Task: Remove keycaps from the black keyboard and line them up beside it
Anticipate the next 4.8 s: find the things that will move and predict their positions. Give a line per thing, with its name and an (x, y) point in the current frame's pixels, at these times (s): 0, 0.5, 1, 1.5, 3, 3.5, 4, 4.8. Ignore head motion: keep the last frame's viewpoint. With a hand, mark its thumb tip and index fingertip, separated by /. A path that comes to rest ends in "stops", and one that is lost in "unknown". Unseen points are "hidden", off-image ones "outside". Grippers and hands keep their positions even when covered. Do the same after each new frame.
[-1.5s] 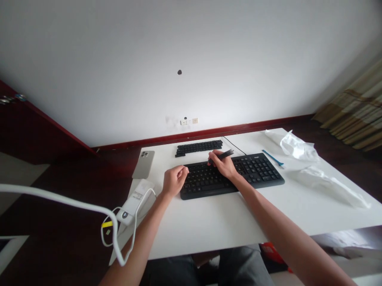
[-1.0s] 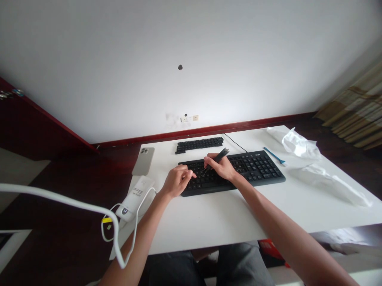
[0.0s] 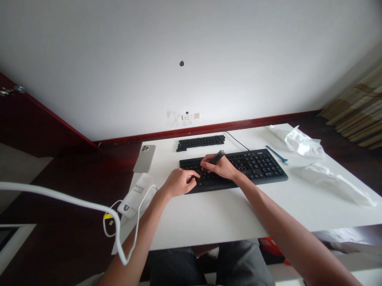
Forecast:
black keycap puller: (215, 160) (214, 160) (214, 161) (212, 162) (205, 170) (204, 171) (202, 174) (199, 166)
right hand: (202, 164)/(203, 167) (201, 164)/(203, 167) (201, 166)/(203, 173) (198, 166)/(202, 174) (203, 179)/(199, 176) (202, 179)/(201, 180) (198, 180)/(197, 177) (186, 171)/(191, 174)

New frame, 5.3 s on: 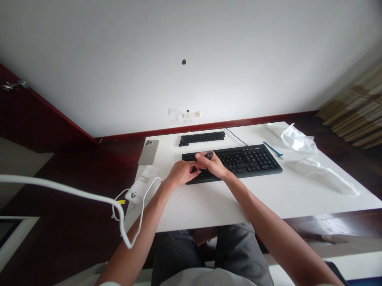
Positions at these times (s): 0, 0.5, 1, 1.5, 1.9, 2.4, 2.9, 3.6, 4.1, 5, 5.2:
black keycap puller: (208, 156) (211, 156) (215, 154) (198, 157) (204, 158) (208, 158) (211, 158) (216, 156) (219, 155) (225, 147) (226, 147)
black keycap: hidden hidden hidden hidden hidden hidden hidden hidden (199, 165) (198, 166) (189, 157)
left hand: (198, 171)/(198, 171) (199, 172)/(198, 170) (201, 172)/(200, 169) (200, 171)/(194, 171) (200, 170)/(194, 173) (201, 171)/(201, 170) (202, 171)/(203, 170) (203, 171)/(203, 170) (201, 174)/(202, 163) (199, 168)/(200, 166) (191, 158)/(191, 156)
right hand: (196, 156)/(205, 165) (198, 155)/(208, 165) (201, 151)/(210, 163) (186, 156)/(196, 165) (191, 157)/(200, 167) (195, 156)/(205, 166) (198, 155)/(207, 166) (203, 152)/(212, 164) (210, 147)/(218, 159) (231, 130)/(231, 141) (231, 130)/(231, 141)

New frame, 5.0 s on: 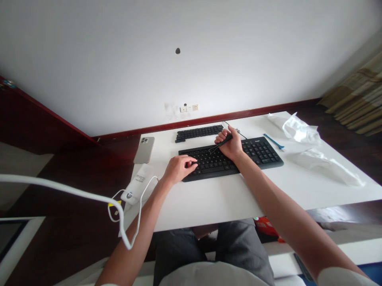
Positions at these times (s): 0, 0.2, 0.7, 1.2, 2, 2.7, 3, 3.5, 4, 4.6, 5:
black keycap: (195, 163) (186, 153) (190, 141) (188, 142) stops
left hand: (196, 165)/(197, 163) (187, 155)/(188, 153) (190, 143)/(190, 141) (188, 143)/(188, 141) (187, 141)/(188, 141) (186, 141)/(187, 140) (186, 141)/(186, 138) (180, 143)/(172, 134) (180, 144)/(173, 133) (193, 142)/(192, 144) (193, 143)/(190, 153)
right hand: (228, 124)/(229, 135) (228, 124)/(229, 135) (228, 125)/(228, 134) (226, 125)/(228, 134) (226, 125)/(228, 134) (225, 125)/(228, 134) (225, 125)/(227, 134) (225, 125)/(228, 134) (225, 125)/(227, 133) (223, 127)/(226, 135) (215, 132)/(219, 141)

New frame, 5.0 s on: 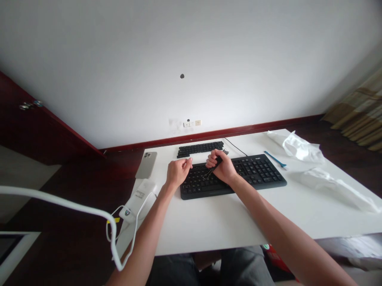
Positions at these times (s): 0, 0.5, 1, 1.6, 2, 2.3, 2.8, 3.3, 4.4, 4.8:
black keycap puller: (217, 163) (215, 166) (211, 169) (209, 170) (209, 170) (208, 167) (205, 167) (204, 170) (210, 168) (212, 167)
left hand: (193, 160)/(191, 170) (202, 173)/(201, 183) (203, 176)/(201, 185) (200, 176)/(201, 184) (199, 177)/(201, 181) (197, 181)/(201, 183) (195, 183)/(199, 185) (202, 186)/(198, 186) (204, 186)/(204, 183) (204, 186)/(204, 184)
right hand: (214, 150)/(217, 158) (212, 151)/(219, 160) (210, 153)/(218, 163) (206, 156)/(214, 166) (204, 159)/(213, 167) (200, 161)/(209, 169) (193, 167)/(202, 177) (191, 170)/(200, 181) (196, 165)/(206, 175) (199, 165)/(209, 174)

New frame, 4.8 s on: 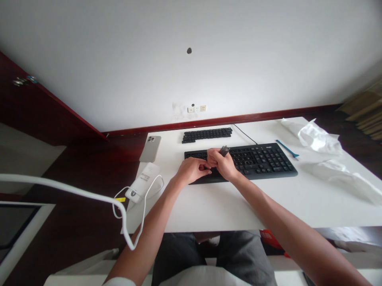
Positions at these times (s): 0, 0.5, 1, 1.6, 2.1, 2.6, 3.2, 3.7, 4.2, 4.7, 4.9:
black keycap puller: (221, 153) (224, 153) (224, 153) (224, 154) (233, 150) (235, 149) (235, 147) stops
black keycap: hidden hidden hidden (207, 169) (206, 165) (199, 159) (198, 159) (197, 149) (201, 144) stops
left hand: (210, 172)/(210, 170) (210, 173)/(210, 170) (208, 174)/(208, 168) (209, 173)/(208, 170) (209, 168)/(207, 166) (201, 160)/(201, 157) (200, 160)/(203, 158) (196, 151)/(198, 149) (201, 145)/(203, 145) (198, 144)/(200, 146) (197, 145)/(199, 146)
right hand: (208, 151)/(218, 160) (212, 148)/(222, 156) (211, 150)/(221, 160) (216, 148)/(226, 156) (227, 139)/(235, 148) (231, 136)/(238, 144) stops

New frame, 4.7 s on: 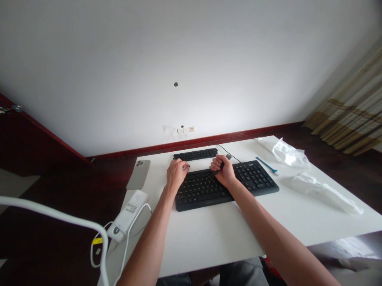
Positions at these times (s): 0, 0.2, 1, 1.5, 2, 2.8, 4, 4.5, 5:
black keycap puller: (220, 166) (220, 166) (220, 166) (220, 166) (221, 166) (221, 166) (214, 171) (212, 173) (211, 173)
left hand: (187, 166)/(189, 168) (187, 166)/(188, 168) (184, 165)/(186, 164) (187, 166)/(188, 167) (185, 166)/(187, 166) (180, 164)/(183, 164) (198, 183)/(201, 192) unknown
right hand: (216, 156)/(223, 163) (216, 156)/(223, 163) (215, 156)/(223, 162) (215, 156)/(223, 162) (215, 156)/(223, 162) (215, 156)/(222, 162) (208, 160)/(215, 167) (205, 162)/(212, 169) (204, 163)/(213, 170)

